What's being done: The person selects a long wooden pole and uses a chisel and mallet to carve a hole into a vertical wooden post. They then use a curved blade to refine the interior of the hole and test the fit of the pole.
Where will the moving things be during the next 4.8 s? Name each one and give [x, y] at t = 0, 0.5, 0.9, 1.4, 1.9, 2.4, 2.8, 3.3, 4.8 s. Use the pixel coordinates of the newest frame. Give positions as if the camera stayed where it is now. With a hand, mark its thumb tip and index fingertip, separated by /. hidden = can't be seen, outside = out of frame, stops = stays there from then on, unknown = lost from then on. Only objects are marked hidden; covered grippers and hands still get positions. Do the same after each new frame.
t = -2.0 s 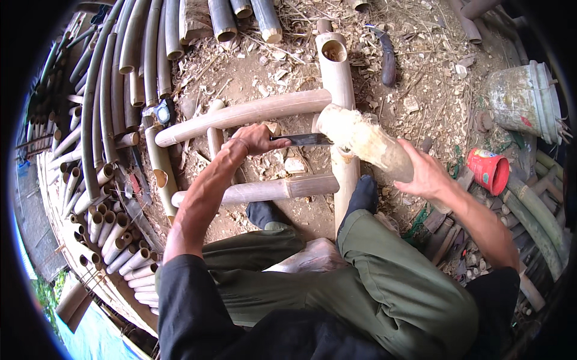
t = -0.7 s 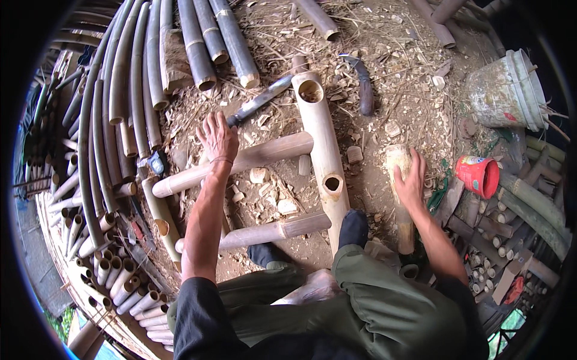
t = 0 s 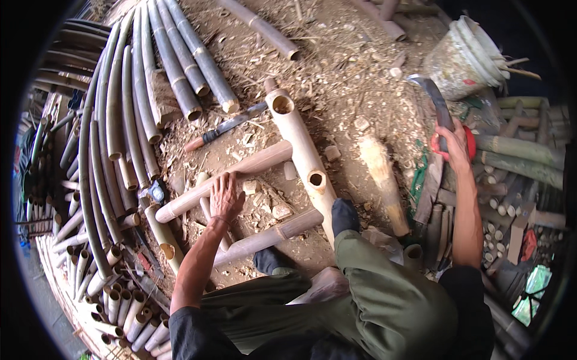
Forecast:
curved carving knife with a dark handle: [442, 112] [503, 189] [475, 146] [525, 220] [541, 260] [434, 160] [357, 174] [328, 186] [329, 160]
left hand: [241, 194]/[233, 172] [264, 199]/[243, 178] [266, 206]/[253, 181] [210, 359]/[204, 347] outside/[215, 358] [333, 277]/[329, 261] [327, 175]/[352, 175] [318, 173]/[326, 181] [298, 170]/[315, 169]
right hand: [436, 126]/[439, 122] [504, 199]/[505, 194] [474, 146]/[475, 144] [516, 229]/[518, 211] [550, 268]/[550, 251] [423, 171]/[418, 145] [350, 176]/[338, 166] [326, 182]/[324, 175] [315, 169]/[317, 167]

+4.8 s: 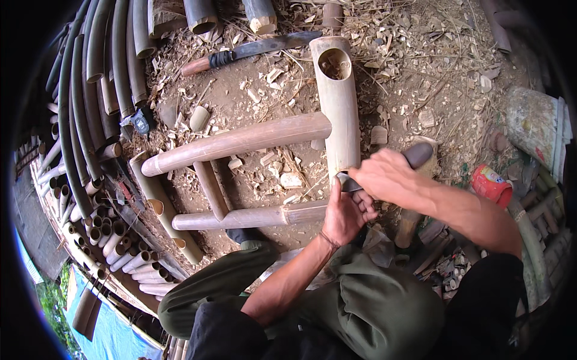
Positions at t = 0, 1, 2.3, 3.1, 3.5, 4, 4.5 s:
curved carving knife with a dark handle: [383, 169] [327, 191] [346, 210] [332, 213] [374, 220] [358, 220] [341, 207]
left hand: [341, 182]/[364, 188] [326, 199]/[319, 187] [334, 216]/[339, 203] [313, 216]/[319, 207] [360, 244]/[355, 227] [342, 241]/[340, 222] [341, 226]/[332, 214]
right hand: [365, 192]/[368, 186] [356, 173]/[345, 179] [371, 197]/[355, 199] [357, 205]/[344, 205] [377, 198]/[369, 204] [368, 201]/[359, 205] [348, 195]/[342, 205]

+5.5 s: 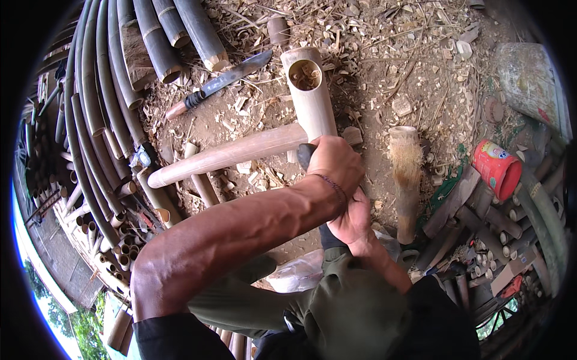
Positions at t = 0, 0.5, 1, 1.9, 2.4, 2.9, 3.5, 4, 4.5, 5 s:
curved carving knife with a dark handle: [323, 164] [306, 227] [285, 227] [293, 218] [327, 233] [299, 168] [355, 225] [355, 180] [342, 187] [346, 196]
left hand: [331, 178]/[324, 176] [303, 236]/[303, 223] [276, 225]/[275, 223] [278, 223]/[280, 217] [329, 246]/[323, 227] [305, 184]/[302, 184] [348, 240]/[340, 229] [327, 176]/[337, 183] [334, 180]/[342, 188] [338, 183]/[346, 191]
right hand: [345, 180]/[333, 176] [314, 214]/[311, 217] [305, 216]/[295, 216] [310, 211]/[302, 211] [324, 215]/[322, 224] [336, 180]/[324, 180] [349, 229]/[348, 215] [345, 190]/[344, 184] [344, 194]/[344, 187] [345, 200]/[344, 186]

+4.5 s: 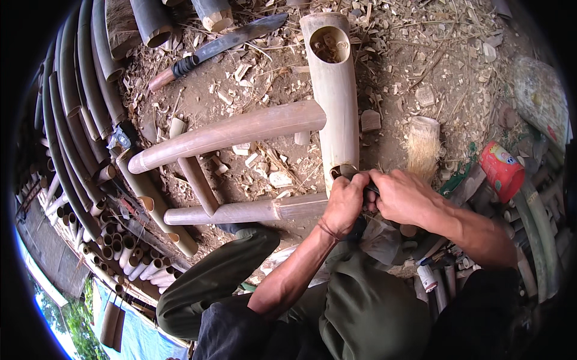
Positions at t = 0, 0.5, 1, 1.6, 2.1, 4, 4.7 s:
curved carving knife with a dark handle: [375, 187] [378, 197] [390, 187] [383, 170] [346, 215] [356, 225] [355, 226]
left hand: [365, 177]/[372, 187] [370, 181]/[375, 190] [353, 182]/[368, 179] [342, 184]/[363, 178] [348, 204]/[344, 214] [358, 207]/[358, 215] [354, 208]/[368, 210]
right hand: [379, 197]/[377, 187] [377, 203]/[376, 185] [372, 200]/[371, 188] [371, 202]/[369, 189] [343, 223]/[350, 209] [357, 240]/[360, 220] [365, 238]/[363, 218]

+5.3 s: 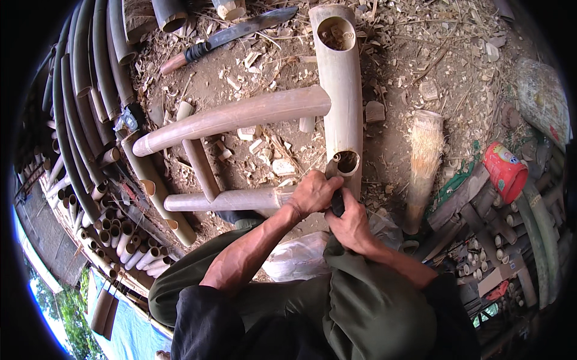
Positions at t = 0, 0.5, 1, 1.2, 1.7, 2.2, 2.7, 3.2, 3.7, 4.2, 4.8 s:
curved carving knife with a dark handle: [336, 196] [379, 158] [375, 202] [337, 214] [336, 155] [332, 159] [306, 177] [358, 207] [328, 207] [305, 187] [341, 203]
left hand: [339, 187]/[337, 187] [335, 157]/[354, 168] [377, 265]/[374, 225] [327, 247]/[318, 216] [324, 156]/[324, 158] [320, 168]/[312, 159] [278, 182]/[287, 170] [356, 235]/[346, 214] [305, 220]/[310, 202] [280, 191]/[287, 183] [320, 222]/[326, 195]
right hand: [329, 206]/[337, 190] [359, 177]/[358, 164] [368, 200]/[368, 209] [343, 199]/[336, 209] [371, 153]/[360, 151] [365, 145]/[347, 150] [338, 177]/[322, 174] [356, 183]/[350, 193] [343, 191]/[333, 194] [333, 185]/[319, 182] [346, 186]/[337, 192]

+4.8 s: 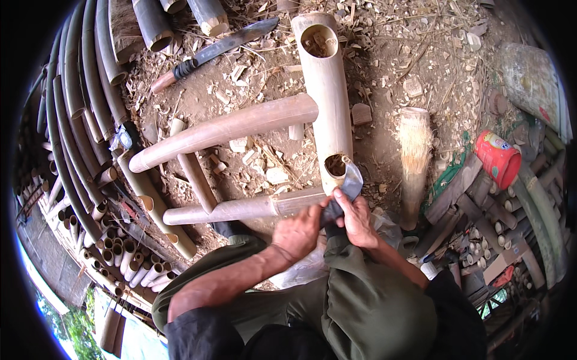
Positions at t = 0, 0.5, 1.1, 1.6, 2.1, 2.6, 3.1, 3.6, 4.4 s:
curved carving knife with a dark handle: [334, 207] [335, 215] [341, 203] [311, 189] [319, 149] [331, 140] [308, 198] [340, 209] [330, 203]
left hand: [315, 227]/[319, 200] [308, 232]/[310, 222] [334, 231]/[331, 209] [312, 205]/[304, 195] [325, 160]/[319, 163] [351, 152]/[344, 147] [296, 206]/[295, 199] [341, 221]/[334, 215] [324, 225]/[312, 218]
right hand: [337, 190]/[329, 196] [337, 208]/[331, 209] [340, 190]/[337, 195] [311, 181]/[307, 189] [355, 156]/[342, 157] [365, 150]/[352, 143] [326, 188]/[316, 189] [335, 192]/[341, 196] [335, 204]/[323, 202]

